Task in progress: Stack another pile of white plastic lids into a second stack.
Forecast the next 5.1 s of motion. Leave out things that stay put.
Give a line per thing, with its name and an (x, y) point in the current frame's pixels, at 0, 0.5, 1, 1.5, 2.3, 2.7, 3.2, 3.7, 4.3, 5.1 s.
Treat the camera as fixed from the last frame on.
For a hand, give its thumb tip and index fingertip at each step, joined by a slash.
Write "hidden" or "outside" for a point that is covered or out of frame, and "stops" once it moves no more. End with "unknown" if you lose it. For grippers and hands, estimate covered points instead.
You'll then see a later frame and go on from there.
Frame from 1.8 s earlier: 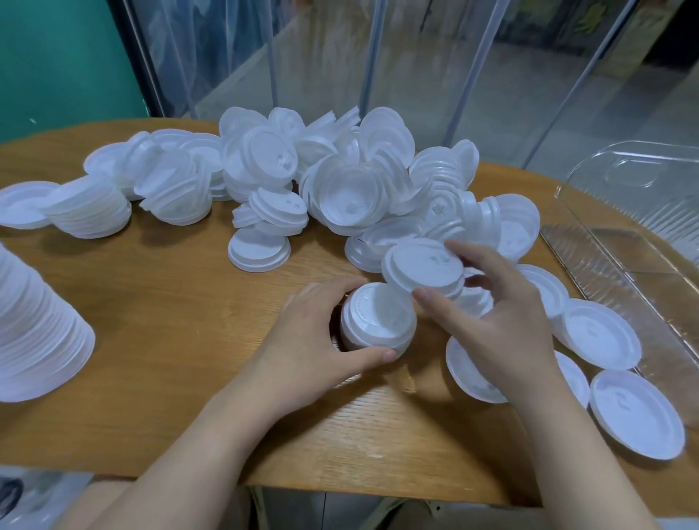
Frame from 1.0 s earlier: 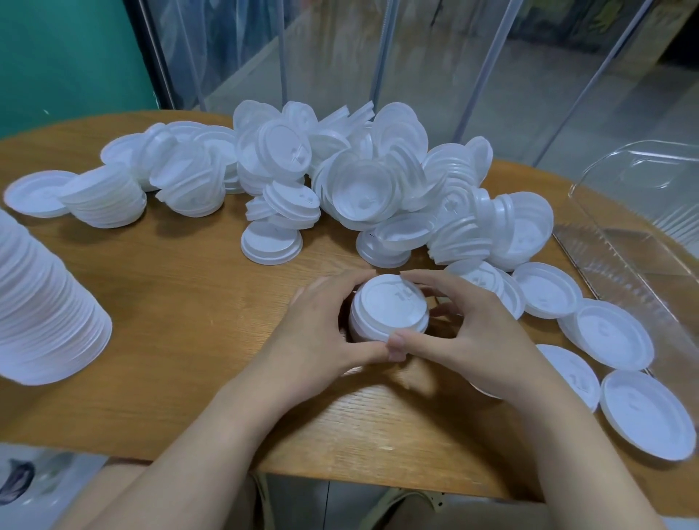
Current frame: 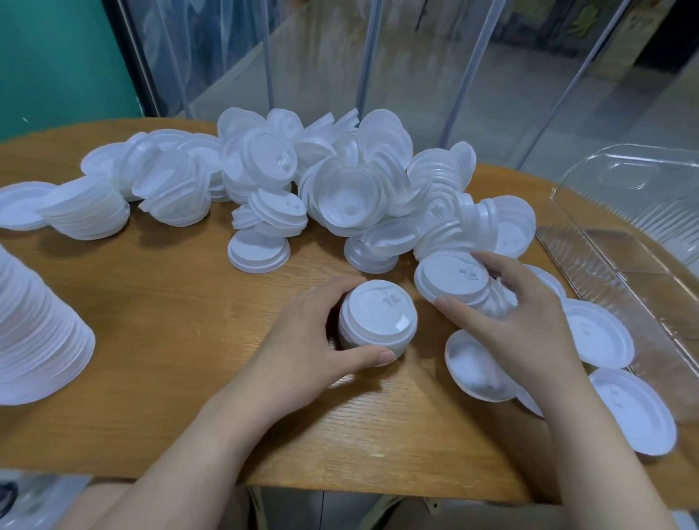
small bunch of white plastic lids: (452, 276) (383, 304) (381, 312) (381, 312) (381, 312) (381, 312) (381, 312) (381, 312) hidden hidden
white plastic lid: (487, 298) (487, 298) (487, 298) (482, 295) (482, 299) (483, 311) (482, 306) (440, 287) (386, 309) (392, 312)
white plastic lid: (478, 366) (478, 366) (478, 366) (478, 366) (478, 366) (478, 366) (478, 366) (478, 366) (478, 366) (477, 337)
left hand: (391, 360)/(378, 287) (392, 360)/(378, 286) (396, 370)/(370, 275) (402, 361)/(384, 287) (404, 359)/(389, 291) (403, 360)/(386, 288) (398, 358)/(384, 288) (400, 358)/(381, 285) stops
right hand: (437, 307)/(465, 255) (385, 348)/(390, 278) (425, 325)/(423, 264) (454, 324)/(467, 282) (466, 292)/(481, 246) (444, 334)/(475, 259) (453, 309)/(471, 284) (421, 308)/(445, 259) (372, 340)/(386, 277) (452, 376)/(456, 305)

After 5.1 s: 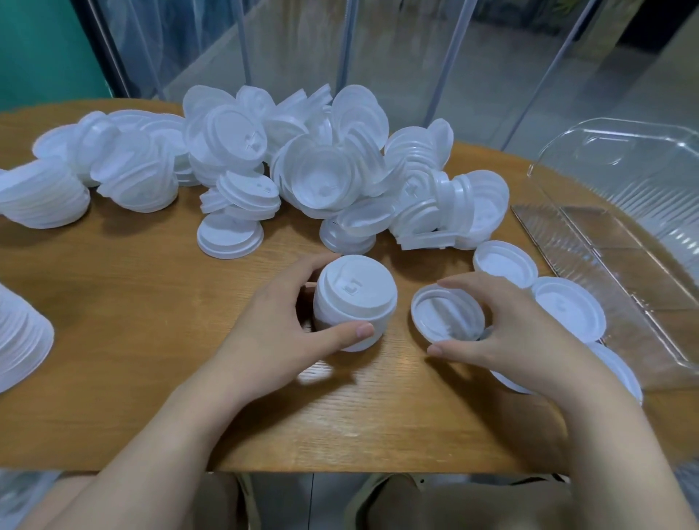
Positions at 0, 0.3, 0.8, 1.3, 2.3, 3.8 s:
white plastic lid: (447, 314) (430, 280) (413, 243) (381, 263) (358, 286) (357, 288)
small bunch of white plastic lids: (505, 266) (505, 266) (505, 266) (505, 266) (505, 266) (477, 266)
left hand: (369, 334)/(355, 263) (363, 340)/(352, 269) (373, 338)/(358, 264) (376, 338)/(360, 267) (375, 342)/(360, 262) (394, 343)/(375, 261)
right hand: (426, 354)/(430, 284) (408, 310)/(426, 248) (404, 278)/(434, 202) (373, 299)/(395, 225) (358, 313)/(364, 260) (476, 275)/(467, 281)

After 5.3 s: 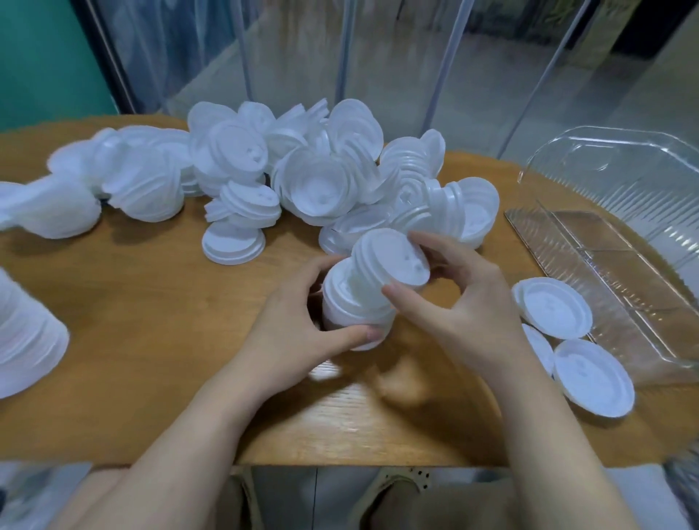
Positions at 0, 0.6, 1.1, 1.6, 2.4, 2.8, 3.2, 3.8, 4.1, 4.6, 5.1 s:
small bunch of white plastic lids: (390, 262) (368, 281) (369, 281) (369, 281) hidden hidden hidden hidden hidden hidden hidden
white plastic lid: (537, 350) (537, 350) (537, 350) (520, 376) (376, 297) (378, 294) stops
white plastic lid: (593, 377) (593, 377) (593, 377) (593, 377) (593, 377) (593, 377) (593, 377) (588, 378) (540, 390) (485, 384) (466, 379)
left hand: (376, 338)/(356, 263) (378, 334)/(363, 266) (380, 343)/(355, 265) (399, 371)/(347, 297) (401, 364)/(354, 306) (398, 356)/(360, 297) (396, 359)/(362, 299) (399, 360)/(364, 302) (398, 357)/(364, 296) stops
right hand: (389, 289)/(405, 240) (361, 315)/(371, 257) (476, 344)/(498, 290) (478, 375)/(497, 317) (350, 312)/(369, 258) (353, 312)/(370, 261) (394, 327)/(415, 258) (578, 417)/(588, 422) (585, 395)/(565, 414) (502, 400)/(516, 383) (450, 411)/(484, 373)

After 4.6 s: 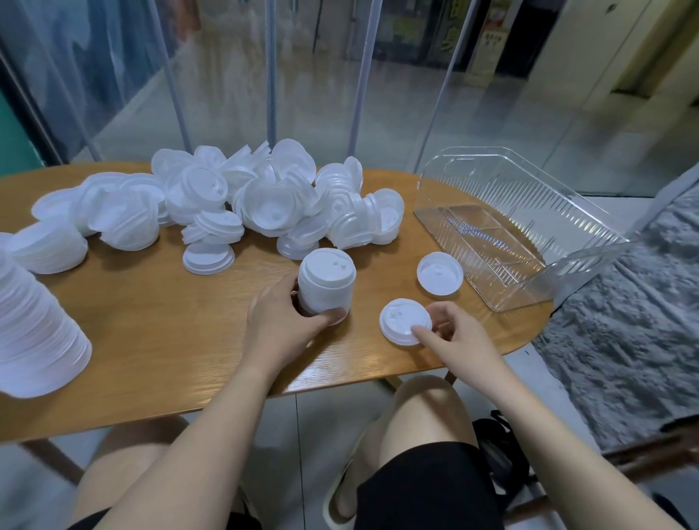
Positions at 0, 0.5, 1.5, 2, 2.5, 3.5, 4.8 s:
white plastic lid: (405, 321) (393, 322) (330, 265) (331, 266) (331, 266) (331, 266) hidden
white plastic lid: (440, 273) (440, 273) (440, 273) (426, 276) (434, 266) (382, 311) (329, 260)
right hand: (415, 327)/(422, 315) (384, 341)/(404, 315) (324, 283)/(338, 252) (399, 291)/(417, 266) (437, 284)/(432, 283) (371, 328)/(387, 302) (320, 277)/(338, 247)

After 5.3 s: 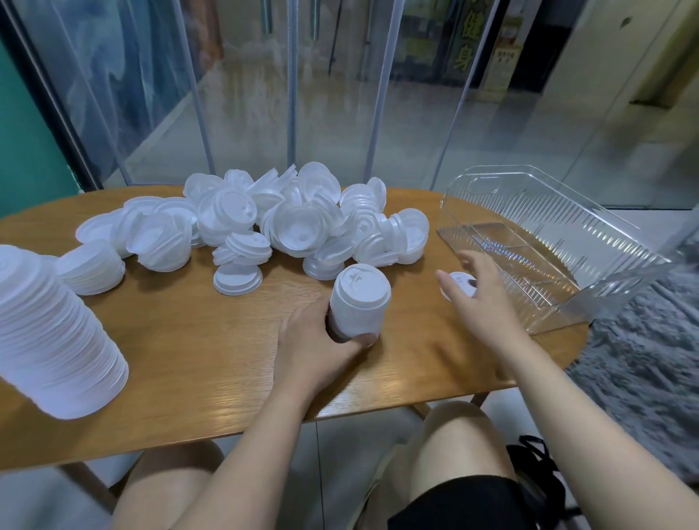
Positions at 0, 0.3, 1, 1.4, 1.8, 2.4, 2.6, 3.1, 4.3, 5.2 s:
white plastic lid: (460, 285) (460, 288) (388, 268) (367, 280) (363, 284) (351, 268) (351, 268) (351, 268) hidden hidden
small bunch of white plastic lids: hidden hidden hidden hidden hidden (380, 256) (387, 251) (377, 235) (343, 264) (343, 267)
left hand: (373, 332)/(346, 311) (375, 332)/(347, 303) (376, 330)/(348, 301) (376, 330)/(348, 300) (376, 328)/(350, 294) (366, 329)/(347, 300) (359, 331)/(343, 303) (355, 329)/(340, 295) (362, 310)/(334, 262) (359, 311)/(340, 265)
right hand: (435, 278)/(452, 257) (446, 297)/(466, 283) (382, 291)/(402, 250) (358, 299)/(373, 264) (352, 301)/(368, 263) (382, 276)/(381, 255) (391, 262)/(389, 250) (392, 232)/(390, 229) (356, 256)/(354, 263) (340, 302)/(339, 254)

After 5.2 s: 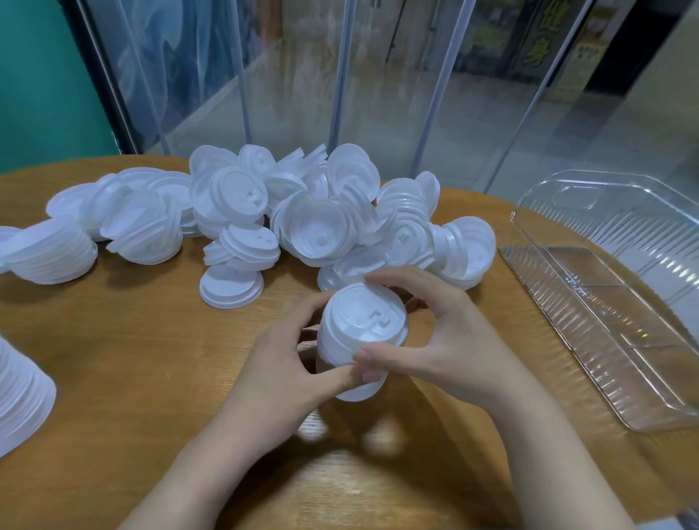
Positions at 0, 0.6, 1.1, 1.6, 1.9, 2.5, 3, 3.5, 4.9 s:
small bunch of white plastic lids: (366, 315) (320, 320) (320, 320) (320, 320) (320, 320) hidden hidden hidden hidden
small bunch of white plastic lids: (360, 263) (358, 266) (377, 255) (383, 243) (355, 275) (334, 308) stops
white plastic lid: hidden hidden hidden hidden hidden hidden hidden (420, 276) (421, 362)
left hand: (382, 383)/(363, 300) (332, 392)/(322, 304) (336, 387)/(321, 302) (342, 384)/(326, 301) (345, 384)/(329, 299) (356, 386)/(325, 284) (356, 373)/(333, 285) (356, 383)/(335, 292) (353, 375)/(333, 291)
right hand: (354, 363)/(364, 283) (376, 285)/(372, 273) (387, 266)/(389, 263) (407, 240)/(391, 226) (385, 257)/(373, 254) (354, 286)/(347, 292) (352, 286)/(350, 306) (416, 264)/(430, 285) (432, 307)/(437, 304)

